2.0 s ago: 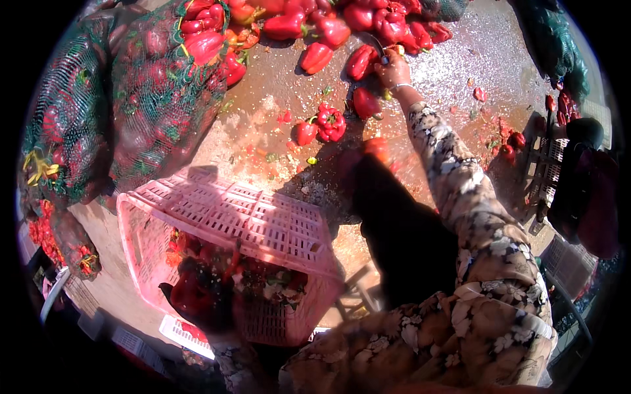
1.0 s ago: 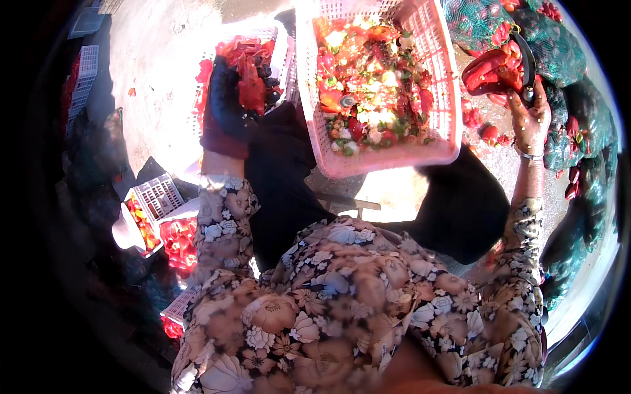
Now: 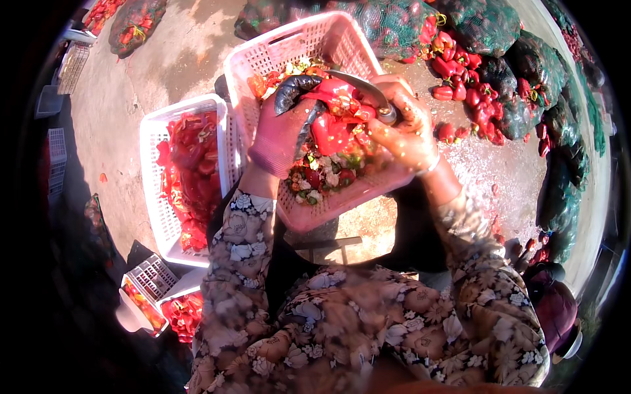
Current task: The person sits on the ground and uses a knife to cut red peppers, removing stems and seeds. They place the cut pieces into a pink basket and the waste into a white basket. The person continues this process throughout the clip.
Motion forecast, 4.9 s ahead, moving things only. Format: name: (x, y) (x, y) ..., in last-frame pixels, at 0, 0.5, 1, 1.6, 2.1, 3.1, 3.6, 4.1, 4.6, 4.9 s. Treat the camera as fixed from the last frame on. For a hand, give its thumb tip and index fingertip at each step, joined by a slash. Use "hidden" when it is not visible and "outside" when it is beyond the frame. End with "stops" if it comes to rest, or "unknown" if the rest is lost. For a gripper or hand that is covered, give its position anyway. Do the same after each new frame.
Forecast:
curved knife: (373, 97) (367, 84) (358, 80) (364, 67) (230, 115) (192, 230) (381, 55) (495, 161) (492, 144) (493, 146)
red pepper: (337, 113) (345, 136) (328, 128) (327, 110) (212, 129) (132, 244) hidden hidden hidden hidden
left hand: (317, 105)/(319, 82) (331, 125)/(336, 93) (312, 106)/(310, 91) (308, 102)/(305, 91) (208, 137)/(195, 123) (126, 249)/(121, 246) (161, 194)/(154, 184) (294, 107)/(298, 89) (323, 102)/(328, 90) (311, 105)/(316, 95)
right hand: (370, 119)/(369, 97) (358, 119)/(354, 97) (351, 117)/(344, 91) (354, 96)/(354, 79) (240, 141)/(248, 129) (202, 240)/(207, 233) (379, 80)/(388, 70) (486, 158)/(485, 160) (484, 138)/(486, 141) (485, 139)/(487, 142)

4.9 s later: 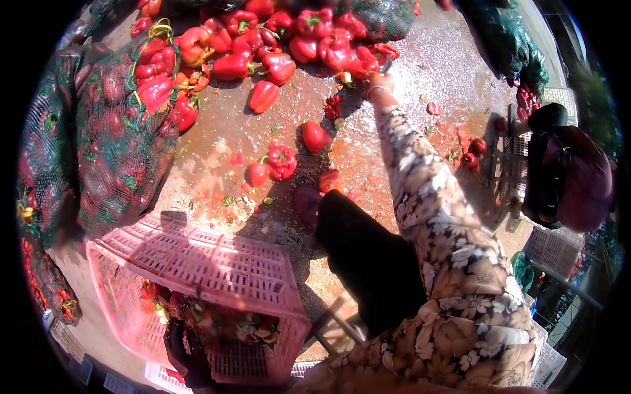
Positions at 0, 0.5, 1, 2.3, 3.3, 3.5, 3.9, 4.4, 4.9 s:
curved knife: (385, 67) (385, 55) outside outside outside (183, 364) (192, 354) (176, 387) outside
red pepper: (363, 62) (358, 81) outside outside outside (189, 393) outside outside outside
left hand: (188, 335)/(179, 323) (194, 335)/(182, 323) outside outside outside (209, 393)/outside outside outside outside
right hand: (369, 69)/(374, 69) (371, 76)/(374, 65) outside outside outside (215, 375)/(198, 362) (215, 360)/(193, 352) outside/(180, 379) outside

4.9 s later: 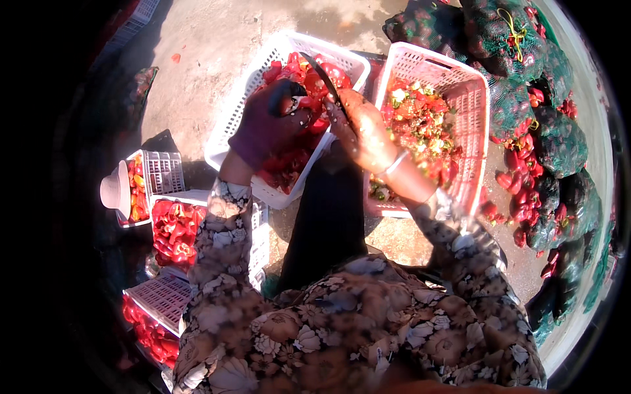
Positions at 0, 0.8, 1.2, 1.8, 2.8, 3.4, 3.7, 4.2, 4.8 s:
curved knife: (330, 87) (266, 130) (289, 104) (532, 191) (531, 197) (531, 201) (537, 159) (516, 135) (455, 102)
red pepper: (311, 101) (222, 154) hidden hidden hidden hidden hidden hidden hidden
red bell pepper: hidden hidden hidden hidden (529, 196) (523, 191) (531, 144) (472, 105) (442, 80)
left hand: (305, 112)/(302, 97) (221, 132)/(219, 121) (235, 137)/(237, 126) (281, 105)/(282, 93) (488, 141)/(490, 134) (490, 141)/(492, 135) (481, 128)/(482, 119) (473, 129)/(463, 82) (437, 101)/(427, 69)
right hand: (334, 114)/(330, 106) (281, 140)/(280, 140) (291, 118)/(293, 117) (526, 196)/(523, 197) (527, 199)/(532, 201) (523, 194)/(526, 201) (532, 163)/(542, 159) (510, 156)/(506, 157) (450, 123)/(457, 125)

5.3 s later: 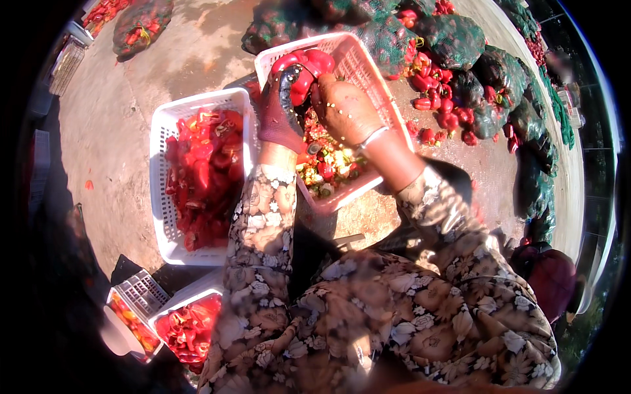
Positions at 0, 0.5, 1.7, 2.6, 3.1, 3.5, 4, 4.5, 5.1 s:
curved knife: (314, 79) (348, 74) (376, 72) (296, 67) (182, 156) (175, 217) (179, 203) (192, 184) (188, 190)
red bell pepper: (304, 72) (292, 69) (337, 87) (240, 121) (157, 255) (180, 240) (176, 221) (185, 211) (187, 214)
left hand: (289, 70)/(291, 62) (293, 73)/(295, 66) (321, 85)/(323, 79) (213, 148)/(218, 134) (149, 265)/(146, 249) (185, 257)/(174, 249) (191, 238)/(172, 228) (184, 233)/(177, 222) (207, 222)/(174, 211)
right hand: (318, 96)/(325, 95) (338, 96)/(346, 84) (370, 81)/(357, 68) (300, 78)/(288, 77) (184, 187)/(185, 177) (183, 228)/(186, 229) (180, 228)/(169, 204) (190, 201)/(190, 198) (194, 217)/(194, 202)

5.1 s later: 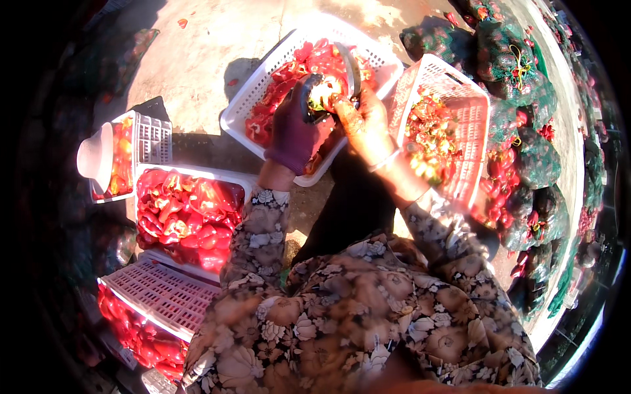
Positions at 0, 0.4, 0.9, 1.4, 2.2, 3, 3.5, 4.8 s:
curved knife: (352, 79) (343, 76) (369, 81) (358, 70) (502, 196) (494, 218) (522, 165) (459, 120)
red bell pepper: hidden hidden hidden hidden (513, 212) (484, 218) (510, 159) (470, 100)
left hand: (330, 116)/(315, 81) (324, 118)/(321, 90) (261, 116)/(263, 104) (246, 133)/(243, 122) (455, 133)/(454, 123) (478, 183)/(481, 172) (502, 165)/(500, 150) (455, 96)/(452, 87)
right hand: (336, 101)/(341, 92) (332, 100)/(333, 83) (354, 90)/(353, 83) (336, 79)/(335, 81) (494, 199)/(495, 199) (489, 216)/(489, 216) (510, 169)/(512, 163) (452, 145)/(457, 142)

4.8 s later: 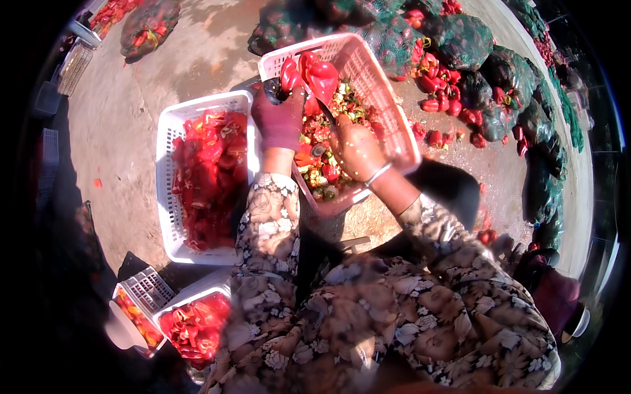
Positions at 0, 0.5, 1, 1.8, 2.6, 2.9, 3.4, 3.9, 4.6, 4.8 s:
curved knife: (321, 104) (366, 61) (379, 56) (369, 61) (372, 49) (363, 60) (343, 51) (377, 30) (375, 40) (362, 32)
red bell pepper: (310, 79) (330, 82) (337, 85) (325, 88) (330, 86) (331, 89) (347, 91) (359, 84) (364, 83) (352, 72)
left hand: (296, 88)/(287, 83) (316, 96)/(305, 83) (320, 94)/(300, 69) (325, 90)/(304, 74) (331, 100)/(302, 62) (327, 107)/(312, 75) (346, 112)/(342, 97) (348, 99)/(353, 89) (355, 93)/(353, 88) (327, 89)/(325, 85)
right hand: (334, 135)/(337, 126) (346, 84)/(365, 53) (360, 78)/(378, 62) (346, 95)/(364, 71) (359, 83)/(372, 67) (355, 84)/(367, 64) (348, 86)/(357, 70) (364, 68)/(373, 52) (367, 83)/(375, 59) (354, 72)/(360, 50)

